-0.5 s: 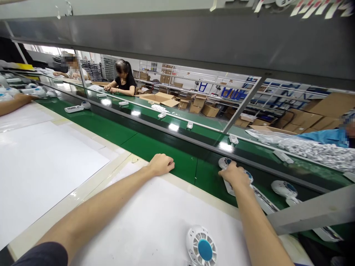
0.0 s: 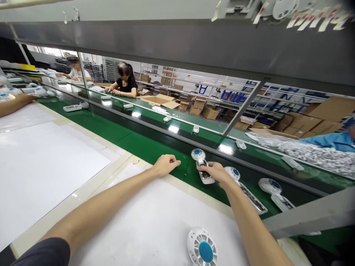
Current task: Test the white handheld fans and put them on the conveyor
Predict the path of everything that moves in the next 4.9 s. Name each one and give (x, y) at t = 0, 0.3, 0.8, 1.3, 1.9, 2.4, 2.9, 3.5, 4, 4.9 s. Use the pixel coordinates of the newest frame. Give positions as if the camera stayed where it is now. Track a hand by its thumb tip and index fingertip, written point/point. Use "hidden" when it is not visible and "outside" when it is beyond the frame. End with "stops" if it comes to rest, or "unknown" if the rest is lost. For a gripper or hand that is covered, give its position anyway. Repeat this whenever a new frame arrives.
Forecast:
white handheld fan with blue center: (202, 166) (173, 153) (173, 148) (189, 130) (200, 120) (198, 122) (197, 124) (194, 127) (193, 130) (189, 131)
white handheld fan with blue center: (245, 190) (245, 190) (220, 177) (232, 135) (253, 129) (245, 128) (244, 130) (238, 132) (238, 133) (237, 154)
left hand: (182, 162)/(176, 167) (186, 153)/(179, 152) (179, 147)/(172, 145) (190, 143)/(185, 124) (203, 145)/(193, 114) (202, 145)/(194, 115) (199, 153)/(192, 117) (203, 146)/(191, 120) (201, 146)/(191, 124) (200, 145)/(187, 123)
right hand: (196, 166)/(199, 167) (197, 152)/(197, 149) (213, 174)/(217, 179) (212, 150)/(210, 136) (222, 150)/(234, 115) (219, 150)/(232, 116) (222, 154)/(235, 116) (221, 151)/(226, 121) (220, 151)/(225, 122) (210, 146)/(214, 142)

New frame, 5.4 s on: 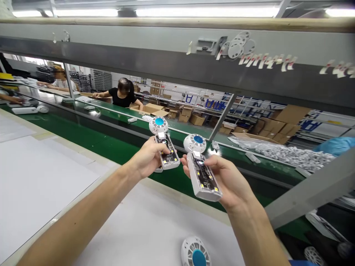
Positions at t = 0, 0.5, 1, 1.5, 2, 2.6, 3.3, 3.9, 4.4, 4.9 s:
white handheld fan with blue center: (164, 143) (176, 139) (178, 142) (177, 145) (177, 145) (175, 146) (174, 145) (173, 146) (174, 146) (39, 116)
white handheld fan with blue center: (201, 167) (212, 162) (211, 162) (210, 162) (211, 163) (210, 162) (210, 163) (210, 163) (209, 163) (190, 164)
left hand: (172, 149)/(166, 139) (180, 156)/(174, 136) (181, 158)/(176, 138) (182, 161)/(178, 137) (184, 161)/(179, 139) (183, 161)/(180, 140) (183, 162)/(179, 140) (184, 163)/(181, 140) (187, 162)/(181, 139) (85, 91)/(79, 102)
right hand: (200, 162)/(189, 154) (208, 167)/(199, 148) (207, 168)/(197, 148) (206, 169)/(196, 146) (206, 168)/(199, 147) (205, 168)/(198, 147) (206, 170)/(198, 149) (206, 171)/(197, 148) (204, 168)/(194, 147) unknown

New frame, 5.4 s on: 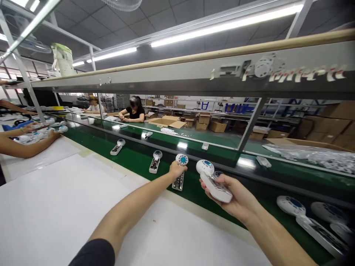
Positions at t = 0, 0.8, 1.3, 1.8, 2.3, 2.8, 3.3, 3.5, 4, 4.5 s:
white handheld fan with blue center: (180, 172) (150, 160) stops
white handheld fan with blue center: (213, 182) (185, 157) (175, 163) (169, 161) (166, 164) stops
white handheld fan with blue center: (118, 147) (128, 146) (131, 146) (142, 146) (163, 133) (245, 153) (272, 155) (265, 155) (242, 157) (242, 160)
white handheld fan with blue center: (179, 166) (179, 166) (179, 166) (179, 166) (179, 166) (180, 128) (195, 147) stops
right hand: (212, 178)/(205, 173) (188, 164)/(190, 154) (174, 163)/(177, 161) (168, 159)/(169, 158) (162, 149)/(164, 139) (234, 159)/(226, 150) (240, 167)/(242, 146) (240, 172)/(239, 147) (230, 173)/(231, 146) (230, 179)/(228, 147)

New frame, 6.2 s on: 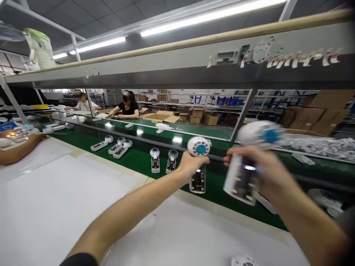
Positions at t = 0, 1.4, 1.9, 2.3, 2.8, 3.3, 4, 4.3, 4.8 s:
white handheld fan with blue center: (251, 163) (122, 142) stops
white handheld fan with blue center: (198, 164) (115, 138) stops
white handheld fan with blue center: (155, 160) (121, 152) (215, 247) stops
white handheld fan with blue center: (171, 161) (145, 151) (177, 153) (222, 139) hidden hidden hidden hidden hidden
white handheld fan with blue center: outside outside (198, 150) (232, 146) (231, 150) (242, 146) (243, 153) (247, 152) (249, 152)
left hand: (209, 163)/(205, 162) (123, 156)/(124, 157) (165, 164)/(172, 169) (189, 145)/(188, 143) (205, 154)/(193, 139) (214, 159)/(198, 135) (217, 161)/(202, 137) (216, 160)/(204, 138) (212, 158)/(204, 137)
right hand: (230, 152)/(228, 154) (145, 153)/(150, 153) (175, 155)/(177, 159) (219, 154)/(218, 139) (229, 158)/(223, 138) (235, 158)/(242, 128) (235, 166)/(233, 136) (239, 166)/(235, 136) (241, 166)/(233, 138)

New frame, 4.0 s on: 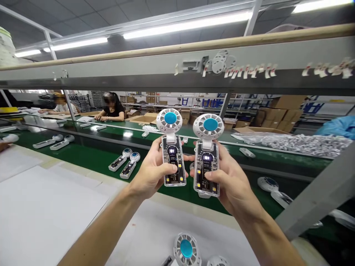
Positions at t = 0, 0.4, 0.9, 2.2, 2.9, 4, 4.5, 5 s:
white handheld fan with blue center: hidden hidden (175, 147) (140, 163) (64, 149) stops
white handheld fan with blue center: (207, 154) (212, 153) (215, 155) (171, 168) (83, 154) stops
white handheld fan with blue center: (191, 178) (191, 178) (191, 178) (191, 178) hidden (197, 141) (186, 137) (187, 141)
white handheld fan with blue center: (248, 189) (248, 189) (248, 189) (248, 189) (147, 161) (225, 146) stops
left hand: (183, 164)/(174, 139) (182, 163)/(176, 140) (180, 161)/(176, 140) (155, 153)/(153, 154) unknown
right hand: (201, 167)/(202, 137) (205, 167)/(204, 137) (206, 166)/(202, 140) (173, 159)/(176, 160) (143, 162)/(145, 164) (219, 160)/(224, 131) (217, 160)/(217, 133) (218, 162)/(215, 137)

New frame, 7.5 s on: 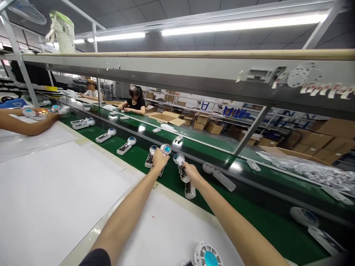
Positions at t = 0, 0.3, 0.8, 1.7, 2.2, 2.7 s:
white handheld fan with blue center: (150, 157) (147, 155) (160, 155) (252, 156) (248, 156) (250, 154)
white handheld fan with blue center: (181, 167) (219, 172) (251, 168) (284, 169) (276, 172) (274, 170)
left hand: (168, 153)/(163, 151) (152, 151)/(147, 149) unknown
right hand: (177, 162)/(178, 165) (221, 172)/(212, 165) (247, 176)/(246, 155) (278, 189)/(275, 153) (273, 188)/(265, 156) (268, 186)/(262, 157)

